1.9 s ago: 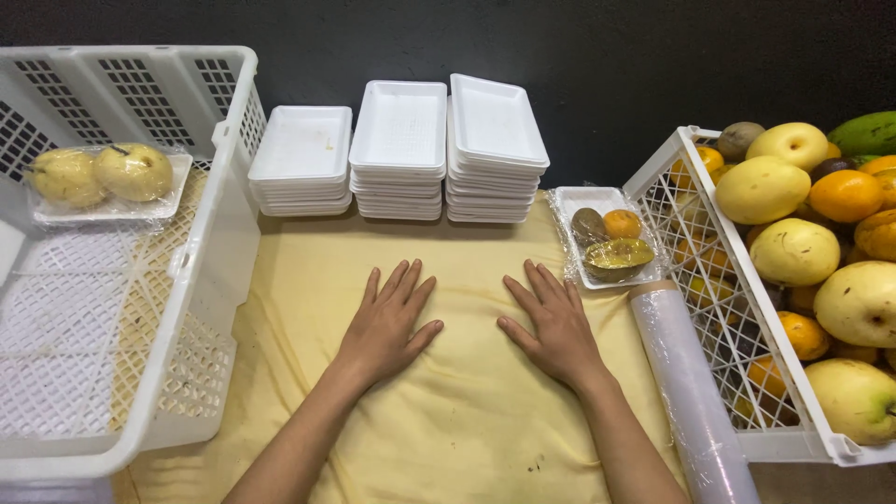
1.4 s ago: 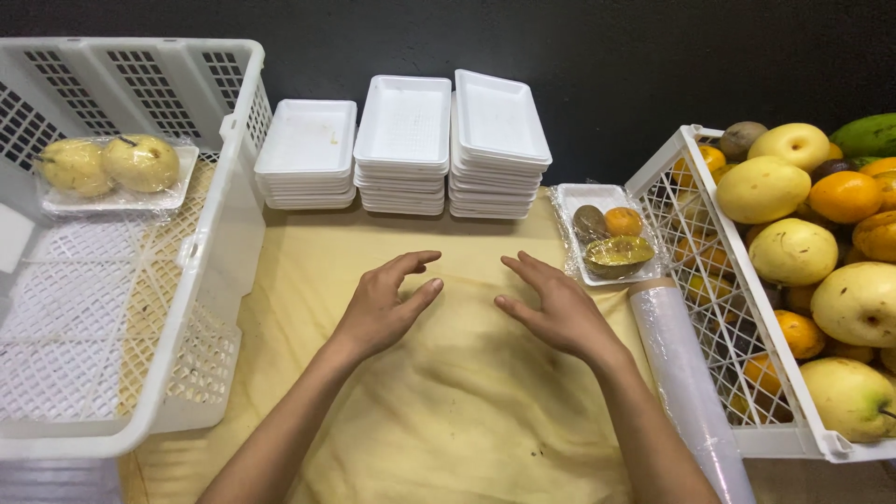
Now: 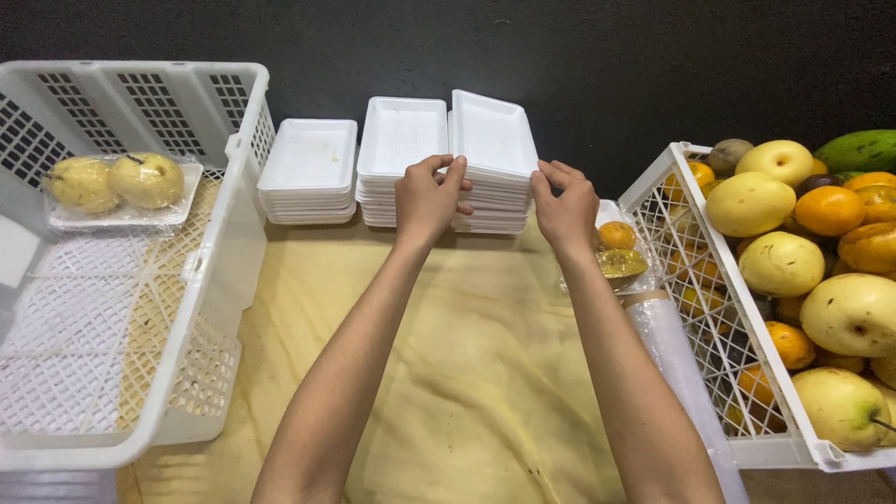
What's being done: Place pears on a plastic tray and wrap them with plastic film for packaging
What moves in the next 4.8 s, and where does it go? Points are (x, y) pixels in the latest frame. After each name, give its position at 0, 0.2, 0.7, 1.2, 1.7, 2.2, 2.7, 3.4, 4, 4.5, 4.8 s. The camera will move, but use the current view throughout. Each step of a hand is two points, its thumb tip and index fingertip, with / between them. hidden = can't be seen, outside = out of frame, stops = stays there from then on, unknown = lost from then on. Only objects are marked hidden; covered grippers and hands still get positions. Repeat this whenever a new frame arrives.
white foam tray: (494, 134) (499, 127) (505, 118) (507, 159) (507, 296) (490, 332) stops
left hand: (464, 159)/(456, 161) (463, 159)/(457, 163) (453, 155)/(456, 159) (420, 175)/(433, 181) (438, 270)/(437, 280) (425, 302)/(431, 305) (422, 304)/(426, 296) (420, 302)/(425, 289) (488, 328)/(497, 317) (599, 350)/(602, 336) (609, 352)/(616, 332)
right hand: (538, 172)/(541, 160) (539, 175)/(548, 157) (534, 188)/(545, 163) (591, 208)/(591, 183) (570, 261)/(576, 245) (552, 315)/(554, 289) (554, 314)/(554, 296) (753, 332)/(760, 303) (873, 229)/outside (754, 226)/(788, 173) (725, 227)/(757, 171)

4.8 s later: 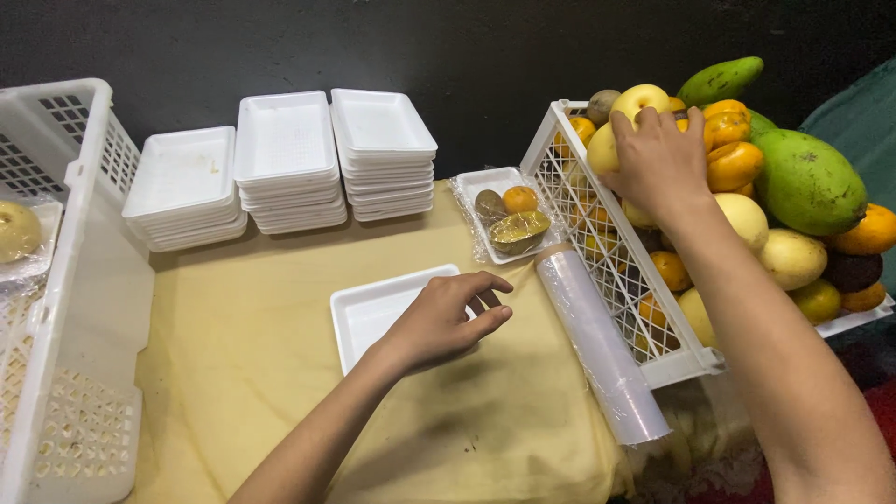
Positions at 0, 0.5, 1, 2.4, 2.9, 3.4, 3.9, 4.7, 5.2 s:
yellow pear: (620, 150) (606, 137) (584, 143) (439, 217) (391, 261) (367, 301) (356, 309) stops
left hand: (502, 312)/(510, 291) (491, 304)/(496, 290) (482, 305)/(487, 290) (445, 237)/(431, 181) (396, 292)/(372, 230) (373, 335)/(355, 273) (365, 344)/(353, 277) (371, 346)/(353, 271) (385, 311)/(379, 259)
right hand: (603, 175)/(619, 118) (596, 166)/(605, 101) (573, 174)/(590, 111) (443, 255)/(438, 184) (397, 296)/(411, 218) (380, 337)/(376, 265) (375, 342)/(364, 275) (423, 305)/(410, 243) (626, 107)/(634, 69)

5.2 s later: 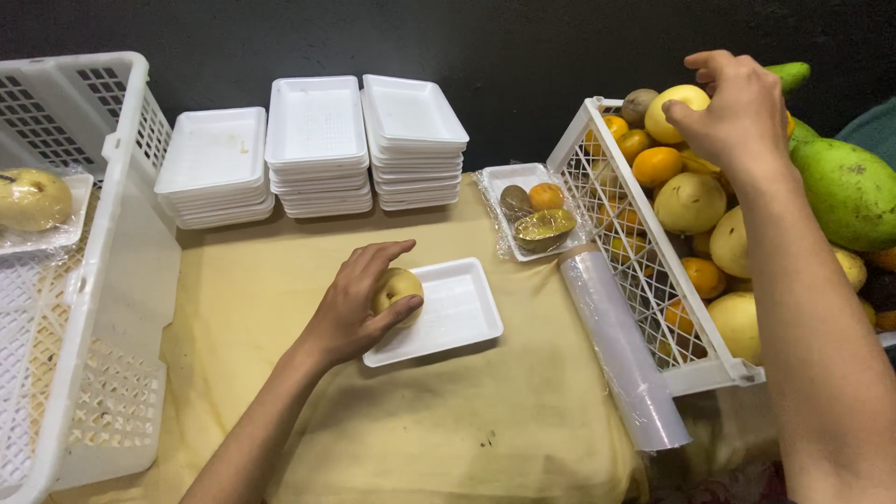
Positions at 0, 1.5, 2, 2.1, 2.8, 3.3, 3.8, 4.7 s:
yellow pear with long stem: (676, 113) (661, 84) (663, 74) (665, 74) (625, 98) (510, 214) (469, 266) (457, 289)
left hand: (418, 298)/(413, 247) (456, 283)/(462, 250) (459, 289)/(465, 255) (462, 286)/(468, 254) (508, 233)/(510, 193) (491, 237)/(476, 185) (451, 299)/(446, 234) (417, 335)/(421, 258)
right hand: (673, 104)/(685, 64) (646, 84)/(686, 58) (645, 76)/(686, 51) (648, 77)/(689, 51) (624, 107)/(644, 51) (495, 247)/(539, 163) (459, 304)/(483, 229) (454, 322)/(469, 256)

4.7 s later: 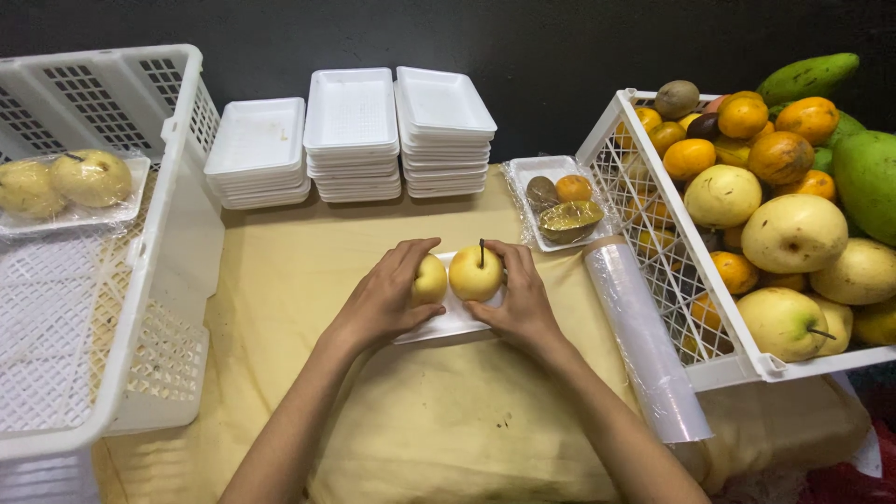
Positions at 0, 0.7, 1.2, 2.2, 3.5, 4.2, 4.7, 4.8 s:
roll of plastic film: (643, 337) (638, 336) (625, 340) (514, 310) (516, 284) (524, 268) (537, 266) (537, 262)
left hand: (434, 314)/(441, 241) (441, 307)/(439, 237) (452, 295)/(459, 250) (454, 228)/(453, 232) (481, 261)/(479, 263) (471, 260)/(474, 257) (494, 291)/(490, 294) (491, 296)/(487, 300)
right hand: (471, 305)/(488, 242) (593, 292)/(630, 244) (602, 329)/(628, 277) (498, 326)/(540, 242) (512, 289)/(550, 227) (514, 272)/(558, 209) (540, 254)/(569, 202) (540, 254)/(574, 200)

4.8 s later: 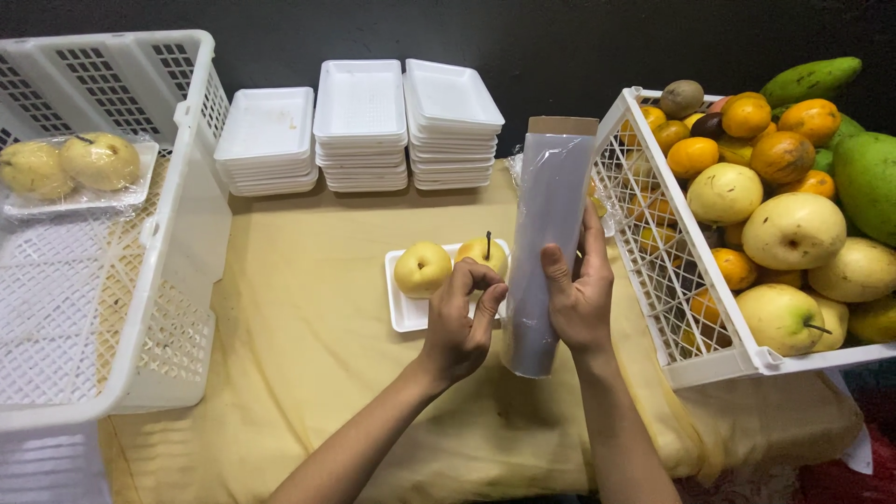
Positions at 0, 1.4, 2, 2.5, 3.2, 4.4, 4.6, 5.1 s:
roll of plastic film: (546, 248) (566, 227) (535, 246) (539, 244) (543, 246) (558, 217) (564, 210) (557, 208)
left hand: (501, 280)/(496, 285) (518, 307)/(503, 282) (492, 245)/(493, 257) (469, 239)/(470, 258) (423, 232)/(425, 248) (475, 289)/(475, 303) (495, 310)/(484, 298) (492, 320)/(478, 298)
right hand: (550, 240)/(583, 188) (568, 228)/(614, 170) (530, 256)/(573, 179) (516, 256)/(583, 184) (515, 268)/(533, 236) (552, 231)/(553, 199) (560, 227)/(557, 194) (541, 221)/(558, 178)

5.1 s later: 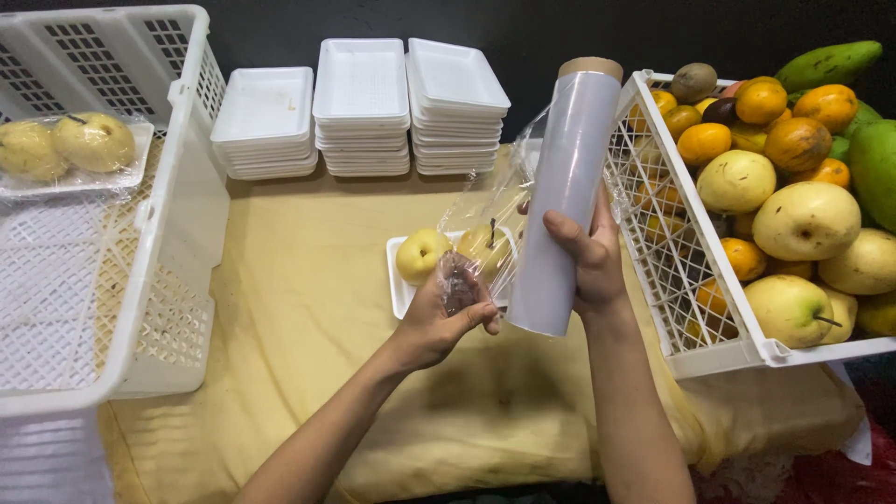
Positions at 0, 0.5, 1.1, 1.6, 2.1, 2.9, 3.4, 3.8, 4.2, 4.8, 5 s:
roll of plastic film: (564, 197) (550, 208) (551, 222) (545, 228) (535, 231) (530, 243) stops
left hand: (496, 312)/(481, 289) (434, 246)/(444, 237) (402, 236)/(398, 195) (337, 246)/(338, 208) (337, 269)/(333, 227) (366, 309)/(370, 260) (356, 275)/(356, 241) (446, 275)/(389, 233) (441, 274)/(383, 244) (422, 268)/(379, 233) (426, 263)/(390, 238)
right hand: (547, 210)/(566, 165) (538, 218)/(584, 150) (537, 231)/(546, 201) (519, 244)/(542, 203) (503, 232)/(548, 198) (525, 236)/(553, 209) (526, 239)/(555, 208) (521, 237)/(551, 207) (519, 251)/(554, 216) (519, 251)/(546, 216) (525, 247)/(540, 222)

